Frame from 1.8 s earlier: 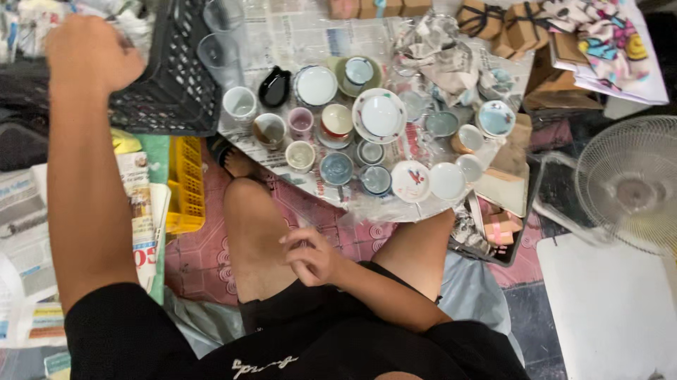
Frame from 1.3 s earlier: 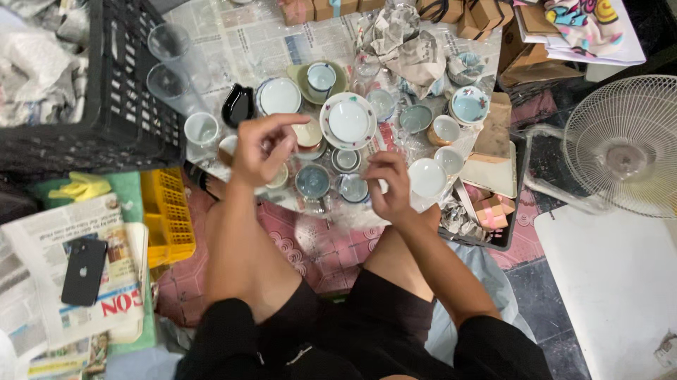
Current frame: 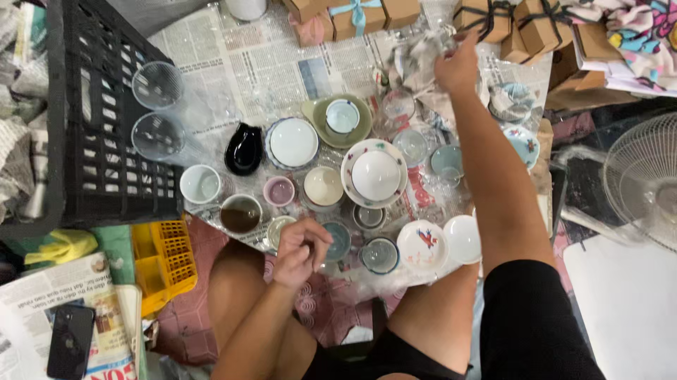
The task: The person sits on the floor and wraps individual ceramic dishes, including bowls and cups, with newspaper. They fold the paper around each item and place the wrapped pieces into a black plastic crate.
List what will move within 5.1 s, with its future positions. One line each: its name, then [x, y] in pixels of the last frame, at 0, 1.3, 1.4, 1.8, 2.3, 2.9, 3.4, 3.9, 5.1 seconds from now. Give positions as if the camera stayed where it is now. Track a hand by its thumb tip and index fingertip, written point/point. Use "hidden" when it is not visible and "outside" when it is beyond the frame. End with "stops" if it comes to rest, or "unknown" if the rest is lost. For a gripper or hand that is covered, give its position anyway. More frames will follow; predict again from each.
newspaper piece with blue lettering: [421, 55] [302, 379] [304, 379] outside [312, 353] [304, 371] [297, 360] outside outside
small white ceramic bowl: hidden hidden hidden hidden [200, 315] [200, 231] [201, 219] hidden hidden
left hand: [300, 253]/[326, 241] [274, 368]/[276, 361] [291, 377]/[283, 371] outside [179, 330]/[193, 335] [183, 239]/[199, 243] [183, 245]/[192, 254] outside outside
right hand: [444, 54]/[460, 38] [345, 343]/[337, 324] [343, 332]/[338, 321] [336, 343]/[335, 332] [351, 321]/[347, 310] [337, 328]/[330, 319] [334, 322]/[329, 318] [332, 350]/[321, 339] outside

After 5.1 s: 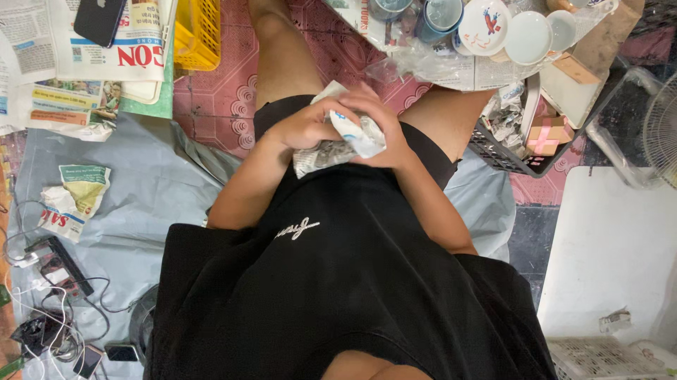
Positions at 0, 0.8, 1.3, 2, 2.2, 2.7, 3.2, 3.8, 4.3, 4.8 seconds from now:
newspaper piece with blue lettering: [338, 135] [328, 90] [351, 87] [348, 93] [352, 112] [349, 109] [342, 108] [334, 102] [332, 98] [357, 89]
left hand: [345, 136]/[357, 123] [319, 100]/[315, 78] [353, 84]/[351, 73] [324, 82]/[326, 72] [314, 89]/[319, 89] [311, 84]/[323, 83] [306, 84]/[314, 85] [306, 80]/[309, 77] [300, 67]/[302, 64] [320, 89]/[308, 54]
right hand: [342, 147]/[352, 96] [364, 91]/[358, 91] [386, 89]/[382, 82] [387, 93]/[387, 81] [389, 90]/[389, 84] [390, 90]/[387, 88] [382, 97]/[382, 92] [364, 104]/[368, 103] [366, 103]/[367, 95] [394, 89]/[417, 61]

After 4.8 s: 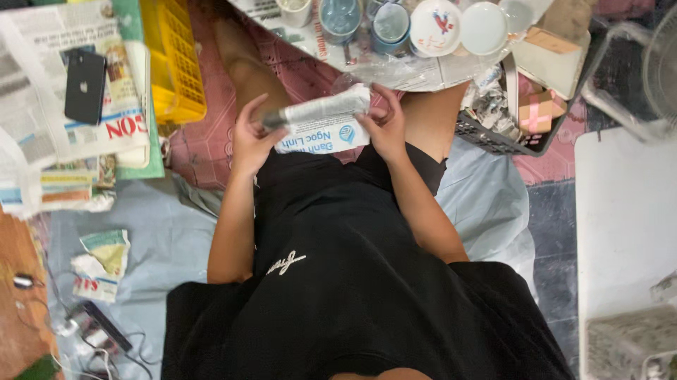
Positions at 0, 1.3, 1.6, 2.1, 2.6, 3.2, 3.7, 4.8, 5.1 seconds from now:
newspaper piece with blue lettering: [320, 122] [326, 184] [335, 176] [322, 189] [327, 153] [319, 126] [319, 133] [319, 151] [325, 155]
left hand: [285, 131]/[267, 100] [326, 165]/[324, 155] [299, 159]/[294, 150] [314, 174]/[312, 160] [295, 149]/[290, 147] [298, 144]/[301, 136] [302, 151]/[303, 138] [290, 147]/[296, 132] [297, 144]/[299, 134]
right hand: [358, 115]/[375, 84] [350, 155]/[349, 149] [378, 143]/[372, 138] [347, 163]/[342, 156] [355, 137]/[372, 104] [340, 139]/[347, 113] [341, 144]/[341, 123] [344, 147]/[367, 107] [352, 140]/[357, 135]

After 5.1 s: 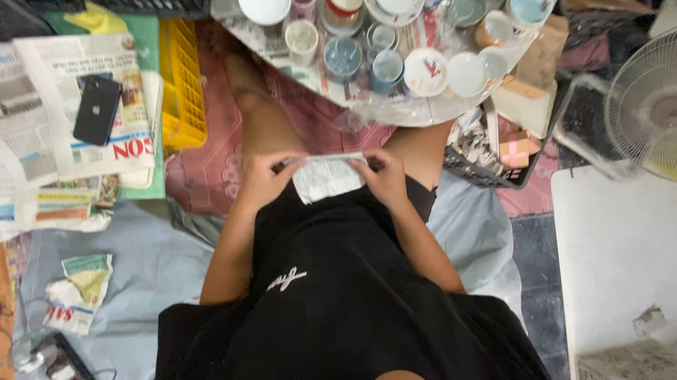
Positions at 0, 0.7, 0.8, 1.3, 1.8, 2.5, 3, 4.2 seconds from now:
newspaper piece with blue lettering: [328, 176] [337, 152] [338, 152] [338, 166] [336, 167] [337, 155] [336, 161] [332, 177]
left hand: [304, 164]/[305, 155] [326, 159]/[325, 150] [326, 156]/[325, 148] [323, 161]/[335, 157] [326, 162]/[326, 159] [326, 159]/[329, 153] [316, 169]/[328, 165] [320, 171]/[330, 169]
right hand: [353, 163]/[357, 159] [350, 162]/[348, 156] [352, 159]/[350, 151] [369, 143]/[346, 146] [342, 164]/[340, 152] [351, 157]/[348, 152] [363, 165]/[353, 165] [345, 168]/[339, 152]

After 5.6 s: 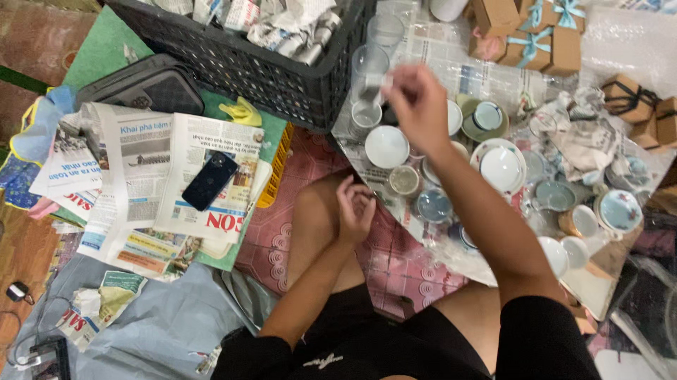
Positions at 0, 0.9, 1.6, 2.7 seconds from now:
crumpled newspaper wad: [580, 135] [580, 135] [580, 135] [576, 100]
left hand: [375, 204]/[354, 180] [378, 206]/[366, 186] [396, 224]/[389, 198] [400, 242]/[394, 214]
right hand: [386, 91]/[394, 78] [344, 14]/[347, 12] [589, 128]/[596, 108] [578, 113]/[584, 101]

